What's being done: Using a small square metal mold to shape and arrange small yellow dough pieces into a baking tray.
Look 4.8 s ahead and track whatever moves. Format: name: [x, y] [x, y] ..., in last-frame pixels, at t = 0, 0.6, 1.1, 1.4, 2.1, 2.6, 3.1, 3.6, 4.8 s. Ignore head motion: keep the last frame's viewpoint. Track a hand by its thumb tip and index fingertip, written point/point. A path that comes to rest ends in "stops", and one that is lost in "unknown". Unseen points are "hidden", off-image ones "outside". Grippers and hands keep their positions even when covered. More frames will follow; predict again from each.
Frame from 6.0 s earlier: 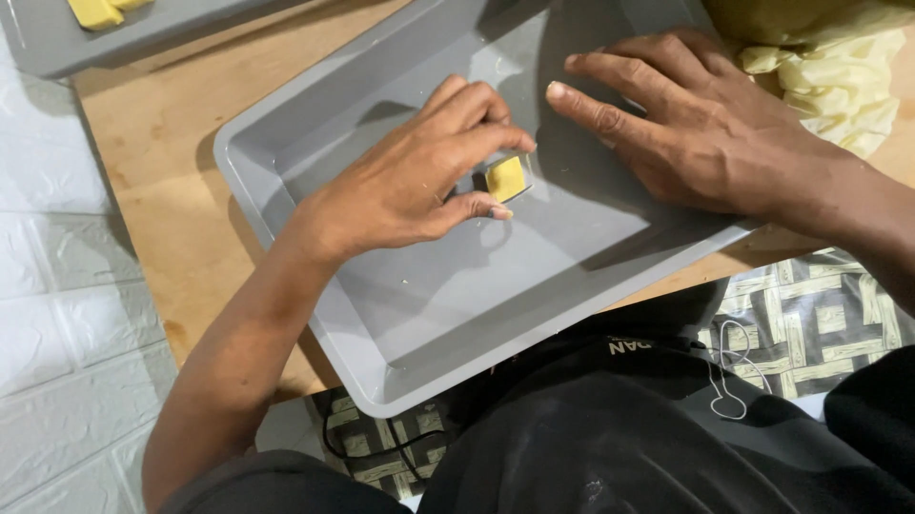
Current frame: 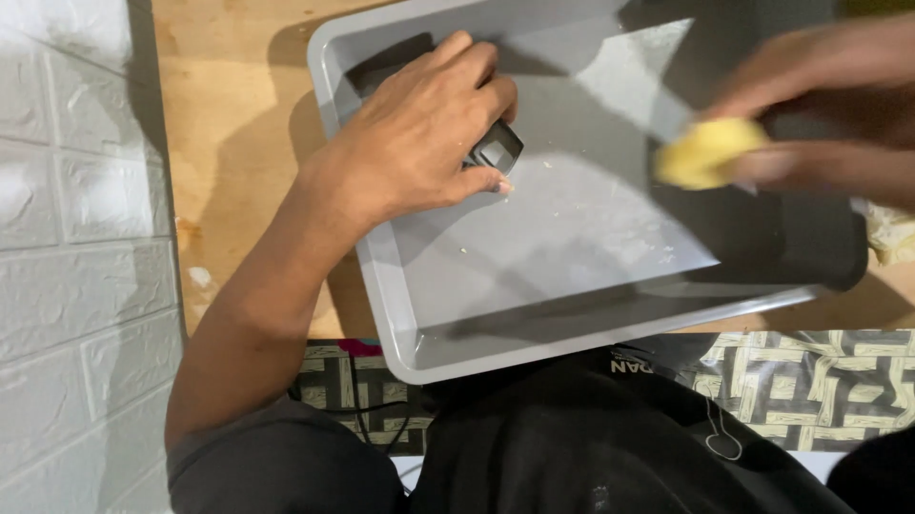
small yellow dough piece: [709, 153] [496, 144] [495, 148] [506, 146] stops
left hand: [504, 198]/[493, 122] [491, 190]/[473, 134] [495, 165]/[487, 123] [504, 176]/[494, 123] [487, 143]/[493, 130] [487, 154]/[486, 122] [488, 159]/[482, 130] [481, 155]/[470, 141] [488, 149]/[465, 146]
right hand: [687, 176]/[642, 133] [513, 157]/[505, 130] [502, 155]/[505, 139] [521, 140]/[507, 129] [536, 160]/[519, 142] [545, 178]/[533, 148] [539, 190]/[522, 143] [543, 185]/[525, 137] [555, 154]/[513, 142]

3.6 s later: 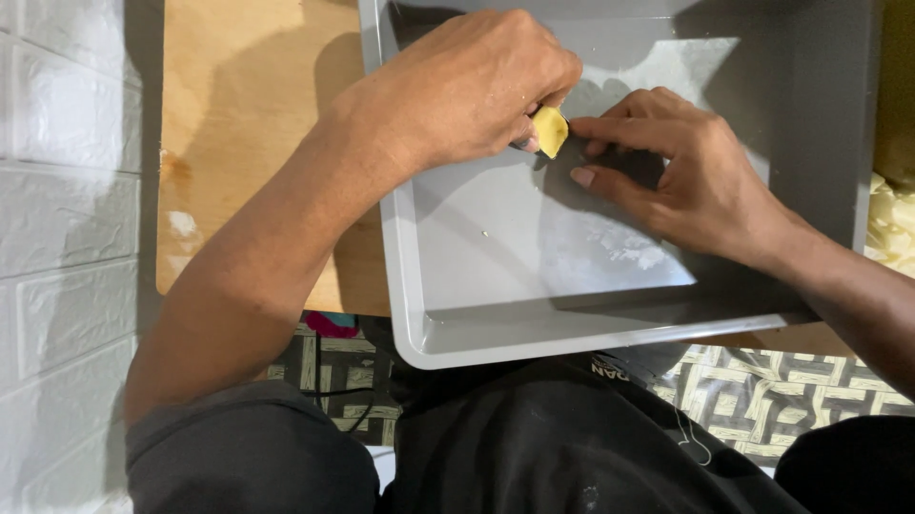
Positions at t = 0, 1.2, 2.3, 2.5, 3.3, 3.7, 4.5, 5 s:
left hand: [516, 137]/[513, 118] [524, 132]/[504, 124] [582, 204]/[511, 96] [570, 172]/[523, 101] [547, 159]/[521, 88] [544, 160]/[534, 93] [530, 131]/[533, 96] [553, 147]/[534, 98]
right hand: [580, 177]/[571, 124] [603, 145]/[561, 126] [601, 137]/[567, 110] [609, 129]/[574, 98] [602, 129]/[561, 107] [611, 129]/[573, 98] [613, 99]/[589, 82] [634, 113]/[573, 91]

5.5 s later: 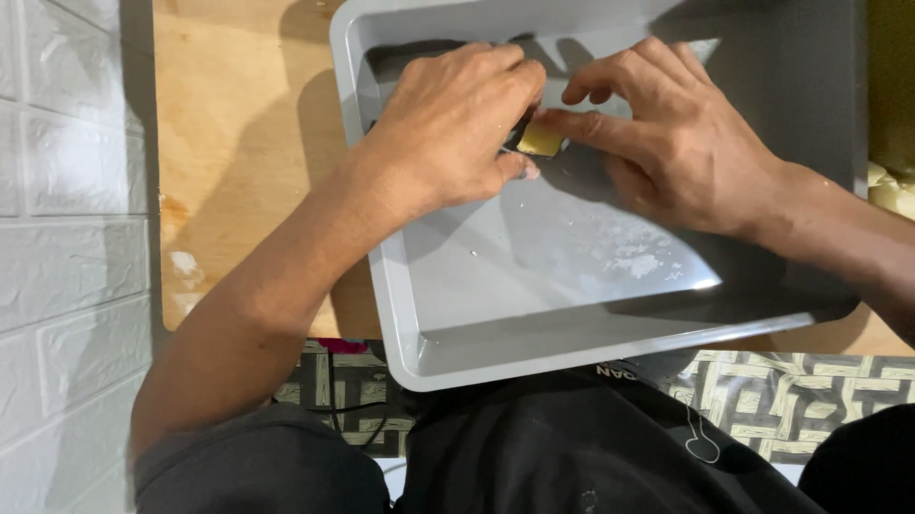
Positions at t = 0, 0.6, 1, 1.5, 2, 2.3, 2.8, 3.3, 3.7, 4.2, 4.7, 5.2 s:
left hand: [533, 169]/[516, 113] [511, 170]/[510, 90] [514, 174]/[511, 84] [515, 173]/[509, 86] [514, 168]/[506, 99] [513, 170]/[510, 102] [523, 155]/[513, 115] [527, 157]/[522, 93] [515, 158]/[526, 69] [513, 162]/[528, 71] [511, 158]/[528, 59] [513, 159]/[529, 69]
right hand: [606, 120]/[539, 114] [546, 159]/[528, 112] [542, 153]/[515, 119] [560, 188]/[528, 105] [549, 200]/[509, 125] [569, 183]/[538, 107] [593, 189]/[560, 111] [575, 195]/[533, 112] [559, 199]/[519, 104] [565, 218]/[519, 136] [551, 205]/[508, 111] [580, 184]/[547, 78]

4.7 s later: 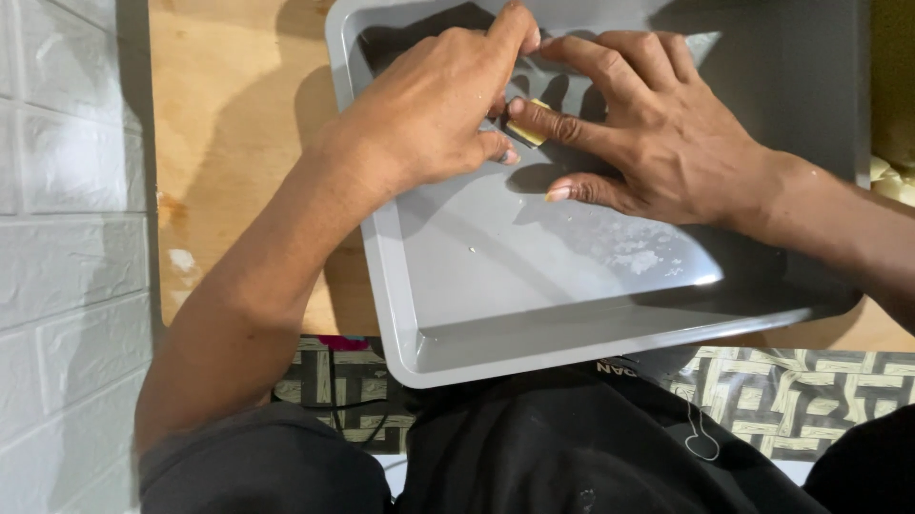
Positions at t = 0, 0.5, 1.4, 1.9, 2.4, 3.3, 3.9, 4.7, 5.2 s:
left hand: [511, 156]/[529, 55] [514, 157]/[529, 65] [520, 144]/[525, 68] [525, 143]/[515, 75] [513, 154]/[520, 67] [521, 159]/[535, 81] [537, 146]/[506, 111] [531, 162]/[506, 117] [515, 168]/[506, 123]
right hand: [552, 202]/[508, 108] [581, 181]/[548, 74] [559, 167]/[560, 96] [546, 188]/[542, 79] [547, 205]/[512, 101] [595, 209]/[569, 100] [577, 202]/[569, 113] [573, 219]/[547, 157] [604, 148]/[583, 98]

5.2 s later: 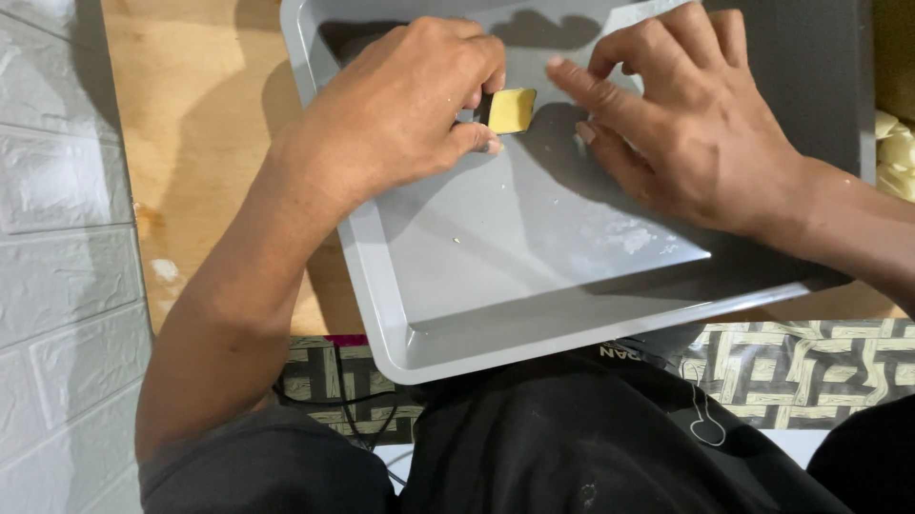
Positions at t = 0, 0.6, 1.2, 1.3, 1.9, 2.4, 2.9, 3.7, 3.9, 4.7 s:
small square metal mold: [506, 111] [507, 111] [507, 113] [508, 113] [512, 112] [510, 113] [512, 120] [528, 117] [547, 63] outside
small yellow dough piece: [512, 110] [511, 110] [513, 112] [512, 113] [516, 111] [516, 112] [523, 119] [541, 123] [541, 123] [510, 122]
left hand: [493, 151]/[478, 104] [497, 149]/[474, 102] [496, 149]/[477, 102] [495, 153]/[478, 101] [482, 153]/[555, 75] [495, 159]/[527, 106] [511, 156]/[513, 91] [524, 156]/[531, 86] [547, 108]/[549, 21] [449, 24]/outside
right hand: [583, 122]/[554, 70] [560, 107]/[530, 86] [551, 177]/[515, 86] [555, 183]/[519, 84] [596, 143]/[592, 66] [614, 120]/[607, 65] [622, 129]/[611, 75] [624, 128]/[609, 75] [616, 139]/[599, 77] [529, 135]/[494, 106]

